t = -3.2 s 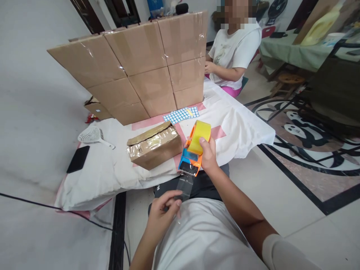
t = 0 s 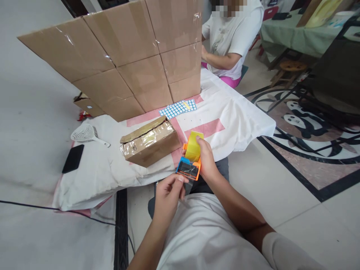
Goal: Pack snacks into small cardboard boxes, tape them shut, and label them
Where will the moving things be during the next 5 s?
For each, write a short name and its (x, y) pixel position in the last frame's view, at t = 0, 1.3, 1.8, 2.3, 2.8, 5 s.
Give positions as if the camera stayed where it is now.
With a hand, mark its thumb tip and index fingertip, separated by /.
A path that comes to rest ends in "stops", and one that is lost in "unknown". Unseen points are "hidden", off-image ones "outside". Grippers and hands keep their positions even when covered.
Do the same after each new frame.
orange and blue tape dispenser with yellow roll: (191, 156) (199, 124) (192, 119) stops
strip of clear tape: (187, 187) (149, 172) (152, 167) (119, 151) (136, 142) hidden
left hand: (183, 177)/(186, 185) (147, 159)/(150, 155) (151, 167)/(148, 158) (107, 171)/(103, 168) (148, 157)/(146, 146) (151, 155)/(145, 144)
right hand: (196, 136)/(192, 142) (197, 118)/(199, 116) (148, 168)/(148, 164) (121, 135)/(136, 141) (132, 134)/(135, 135) unknown

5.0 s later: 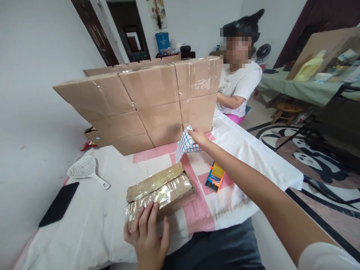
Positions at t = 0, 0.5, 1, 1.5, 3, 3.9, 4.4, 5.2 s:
small taped cardboard box: (160, 195) (160, 203) (160, 203) (160, 203) (168, 191) (167, 205) (168, 203) (167, 213)
sheet of blue-bordered labels: hidden (195, 173) (208, 202) (209, 170) (194, 144) stops
small white label sticker: hidden hidden hidden (165, 173) (200, 186) (188, 203) (189, 206) (228, 119)
left hand: (162, 218)/(157, 206) (200, 185)/(202, 168) (198, 188)/(209, 171) (161, 182)/(171, 173) (167, 192)/(164, 175) (154, 210)/(162, 190) (158, 212)/(163, 190) (149, 221)/(156, 201)

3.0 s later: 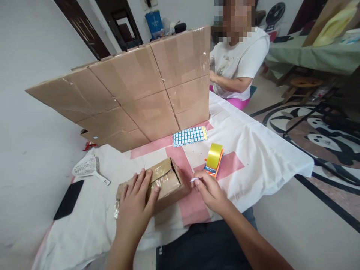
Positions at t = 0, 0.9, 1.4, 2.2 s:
small taped cardboard box: (155, 189) (153, 203) (153, 202) (148, 214)
small white label sticker: (194, 180) (180, 198) (181, 201) (220, 105)
left hand: (155, 189)/(152, 172) (143, 208)/(150, 187) (147, 209)/(151, 187) (137, 218)/(142, 200)
right hand: (195, 182)/(192, 186) (182, 200)/(184, 199) (184, 224)/(178, 198) (176, 240)/(172, 182)

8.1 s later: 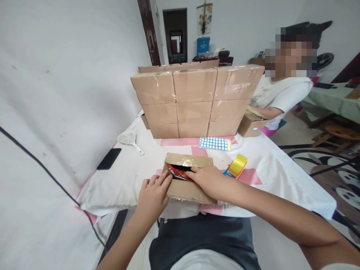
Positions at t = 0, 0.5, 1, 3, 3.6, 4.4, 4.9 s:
orange and blue tape dispenser with yellow roll: (236, 167) (236, 167) (236, 167) (293, 202) (238, 172) (237, 172) (237, 175)
small taped cardboard box: (190, 178) (189, 171) (185, 170) (189, 162) (189, 161) (191, 162) (183, 161)
red snack packet: (180, 173) (188, 170) hidden hidden hidden hidden hidden
left hand: (161, 191)/(172, 176) (168, 174)/(168, 169) (191, 185)/(193, 169) (163, 182)/(165, 182) (196, 154)/(193, 148) (203, 160)/(195, 152) (194, 172)/(198, 161)
right hand: (199, 182)/(189, 175) (203, 158)/(198, 149) (251, 171)/(253, 170) (331, 207)/(277, 197) (245, 164)/(239, 167) (244, 167)/(246, 169) (229, 140)/(233, 143)

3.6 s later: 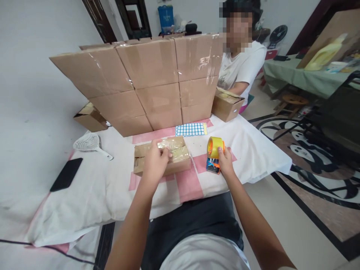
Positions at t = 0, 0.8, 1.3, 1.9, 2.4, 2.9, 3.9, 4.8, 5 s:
small taped cardboard box: (162, 156) (165, 156) (156, 157) (156, 155) (156, 154) (154, 156) (154, 156) (161, 155) (162, 155)
sheet of blue-bordered labels: (191, 130) (191, 130) (191, 130) (192, 129) (196, 123) (205, 133) hidden (199, 126) (199, 126)
small white label sticker: hidden hidden hidden hidden hidden hidden (174, 137) (187, 150) (185, 148)
left hand: (166, 148)/(163, 141) (176, 152)/(166, 144) (169, 167)/(170, 155) (173, 162)/(172, 149) (172, 161)/(171, 150) (210, 135)/(211, 119) (175, 137)/(175, 134) (149, 145)/(142, 142) (150, 145)/(145, 144)
right hand: (219, 146)/(215, 149) (219, 148)/(221, 149) (204, 124)/(208, 125) (193, 122)/(197, 122) (205, 116)/(207, 121) (214, 135)/(210, 143) unknown

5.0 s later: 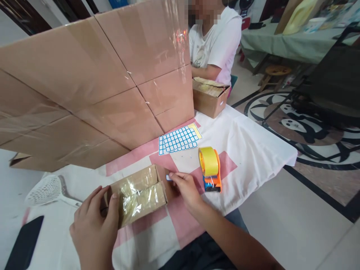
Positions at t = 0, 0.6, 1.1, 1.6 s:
right hand: (171, 173)/(175, 183) (170, 182)/(175, 190) (171, 183)/(167, 183) (171, 179)/(175, 186)

